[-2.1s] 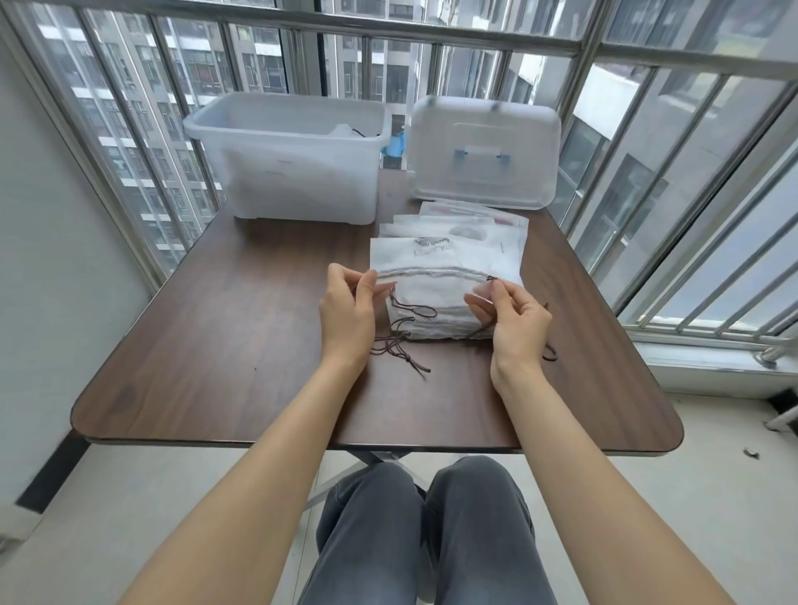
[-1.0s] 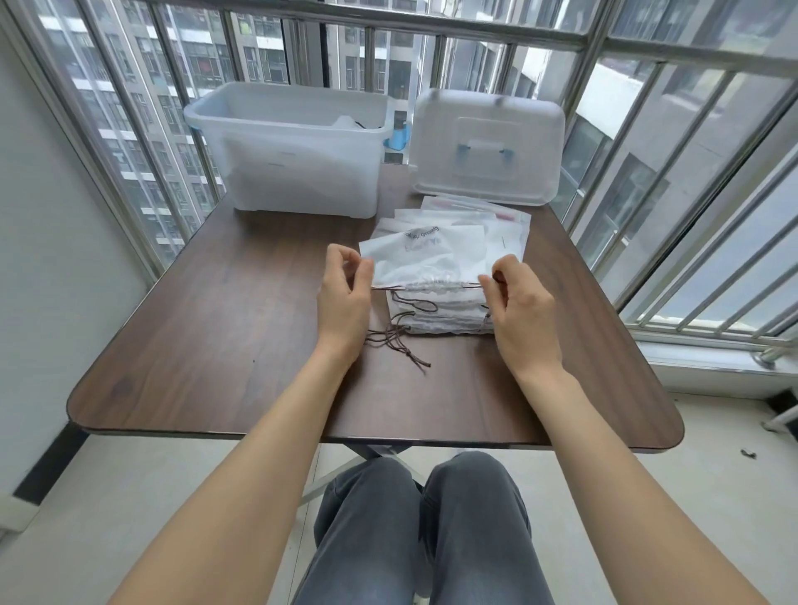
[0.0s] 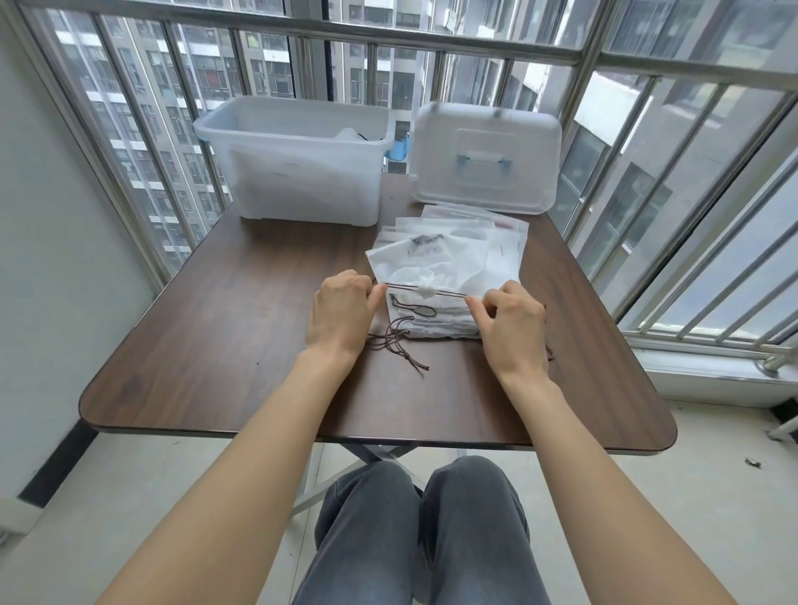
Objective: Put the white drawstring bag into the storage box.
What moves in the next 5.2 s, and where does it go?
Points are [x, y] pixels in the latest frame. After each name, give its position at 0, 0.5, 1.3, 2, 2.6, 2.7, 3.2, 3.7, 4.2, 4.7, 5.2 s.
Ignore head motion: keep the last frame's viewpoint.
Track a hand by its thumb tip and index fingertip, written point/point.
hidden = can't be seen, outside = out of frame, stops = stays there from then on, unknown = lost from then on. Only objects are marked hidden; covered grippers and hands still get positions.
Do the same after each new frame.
white drawstring bag with dark print: [426, 262] [427, 256] [424, 265] [433, 255] [422, 252] [426, 248] [429, 243] [425, 263] [426, 262] [421, 260] [414, 259]
left hand: [383, 277]/[364, 300] [377, 263]/[355, 287] [392, 269]/[397, 297] [410, 258]/[425, 267] [399, 267]/[412, 280] [410, 267]/[422, 283] [417, 267]/[438, 275] [398, 301]/[391, 299] [378, 260]/[370, 275] [406, 285]/[392, 290] [385, 282]/[378, 296]
right hand: [472, 292]/[486, 316] [476, 286]/[489, 313] [451, 283]/[458, 309] [415, 284]/[405, 293] [436, 301]/[436, 310] [435, 304]/[428, 305] [423, 304]/[417, 307] [437, 291]/[436, 300] [437, 291]/[439, 302] [440, 288]/[444, 296] [453, 287]/[455, 301]

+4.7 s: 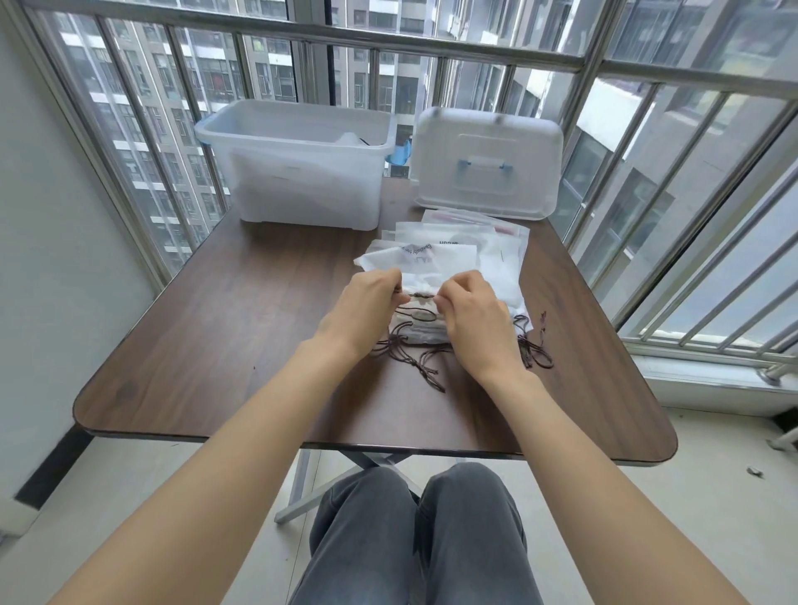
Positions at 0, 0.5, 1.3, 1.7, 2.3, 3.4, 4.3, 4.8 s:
left hand: [404, 290]/[390, 296] [384, 288]/[376, 301] [385, 278]/[385, 296] [365, 266]/[363, 283] [402, 286]/[413, 276] [411, 304]/[432, 269] [418, 303]/[408, 298] [412, 297]/[399, 295]
right hand: [439, 293]/[443, 302] [452, 293]/[454, 307] [463, 276]/[466, 284] [468, 275]/[464, 276] [431, 292]/[422, 284] [422, 298]/[417, 317] [429, 297]/[422, 304] [428, 295]/[433, 297]

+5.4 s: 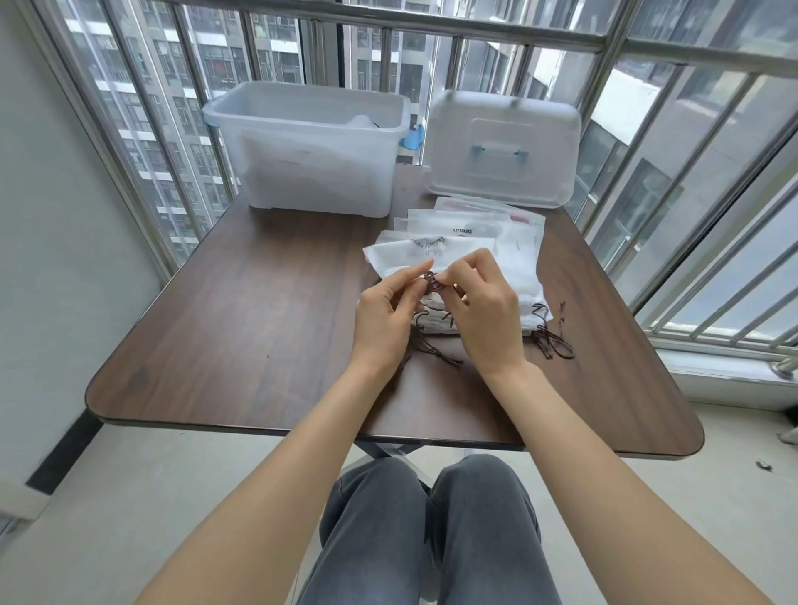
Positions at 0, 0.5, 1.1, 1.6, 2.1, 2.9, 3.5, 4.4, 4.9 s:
white drawstring bag with dark print: [421, 254] [428, 255] [431, 254] [432, 258] [431, 254] [445, 197] [316, 48] [327, 110] [338, 104]
left hand: [422, 282]/[430, 262] [414, 280]/[423, 278] [389, 280]/[396, 282] [380, 285]/[387, 284] [387, 278]/[395, 279] [384, 207]/[378, 197] [277, 78]/outside [310, 108]/[295, 129] [336, 66]/[341, 71]
right hand: [445, 276]/[446, 283] [437, 283]/[444, 286] [480, 277]/[486, 284] [485, 277]/[489, 285] [481, 266]/[487, 272] [501, 195]/[501, 183] [420, 86]/[402, 76] [375, 115]/[366, 121] [391, 89]/[379, 86]

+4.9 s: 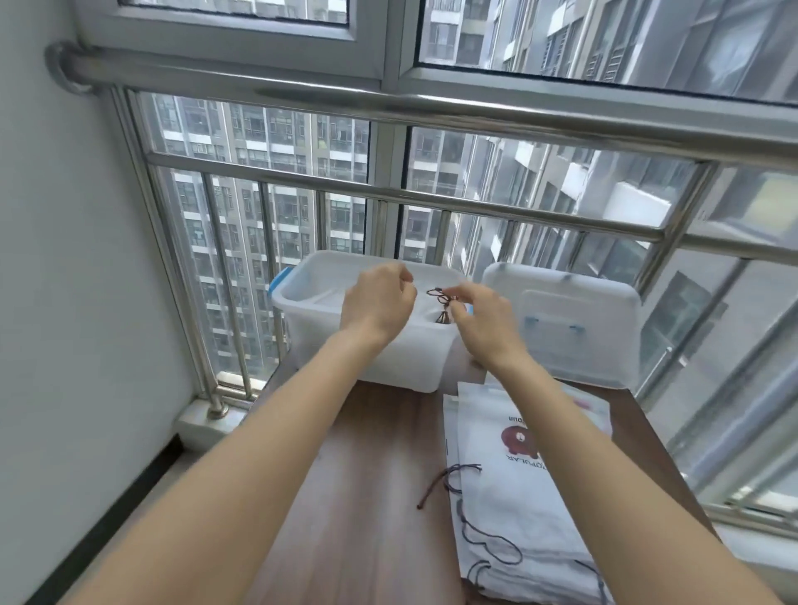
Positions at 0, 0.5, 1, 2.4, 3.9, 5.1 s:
white drawstring bag with red-brown logo: [521, 480] [521, 480] [521, 480] [519, 443] [516, 447] [521, 457]
left hand: [406, 277]/[409, 275] [495, 460]/[504, 446] [531, 558]/[511, 513] [467, 473]/[454, 481] [416, 431]/[418, 462] [492, 499]/[454, 536]
right hand: [458, 298]/[444, 289] [574, 508]/[549, 477] [604, 564]/[582, 525] [595, 504]/[599, 521] [582, 521]/[581, 530] [634, 526]/[641, 542]

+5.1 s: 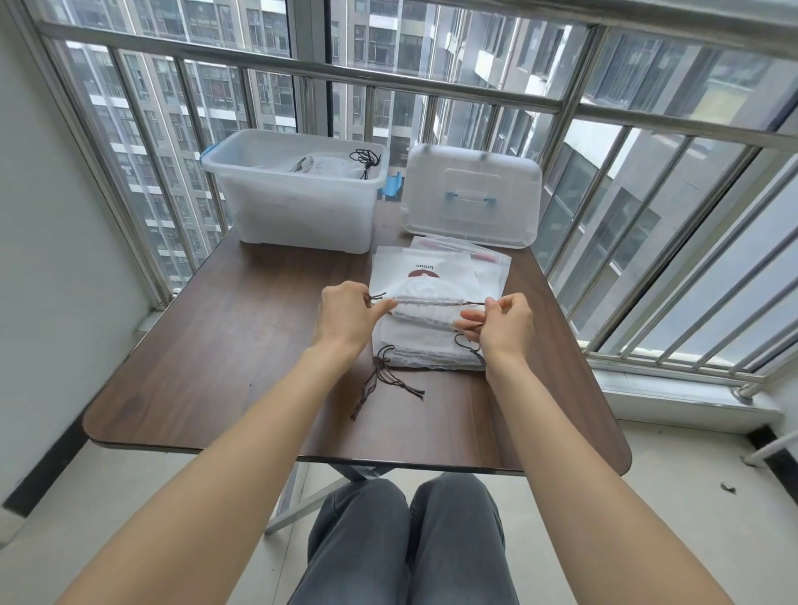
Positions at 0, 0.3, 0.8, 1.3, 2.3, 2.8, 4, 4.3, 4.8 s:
white drawstring bag with red-brown logo: [426, 281] [424, 279] [417, 278] [418, 275] [418, 280] [418, 282] [418, 266] [421, 268] [409, 270]
left hand: [395, 295]/[364, 316] [376, 293]/[353, 319] [369, 282]/[377, 282] [348, 272]/[346, 274] [383, 279]/[369, 294] [378, 290]/[361, 306] [410, 263]/[422, 277] [403, 264]/[410, 265] [411, 277]/[421, 284]
right hand: [495, 303]/[495, 307] [500, 310]/[502, 313] [491, 293]/[490, 297] [488, 316]/[469, 296] [460, 297]/[470, 310] [461, 297]/[468, 314] [417, 288]/[404, 289] [416, 286]/[408, 291] [415, 307]/[412, 315]

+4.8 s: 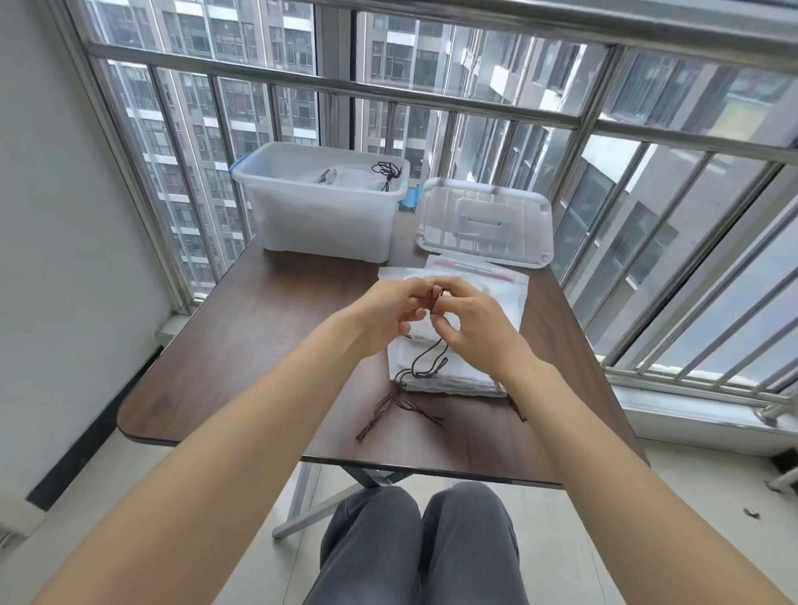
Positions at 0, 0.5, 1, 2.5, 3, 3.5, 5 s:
left hand: [432, 286]/[442, 293] [397, 296]/[416, 286] [433, 301]/[418, 324] [414, 257]/[427, 273] [420, 256]/[438, 258] [430, 284]/[458, 263] [433, 277]/[412, 270]
right hand: [435, 315]/[432, 323] [445, 302]/[443, 308] [451, 298]/[443, 306] [474, 265]/[477, 279] [480, 255]/[467, 258] [448, 280]/[445, 268] [434, 285]/[434, 281]

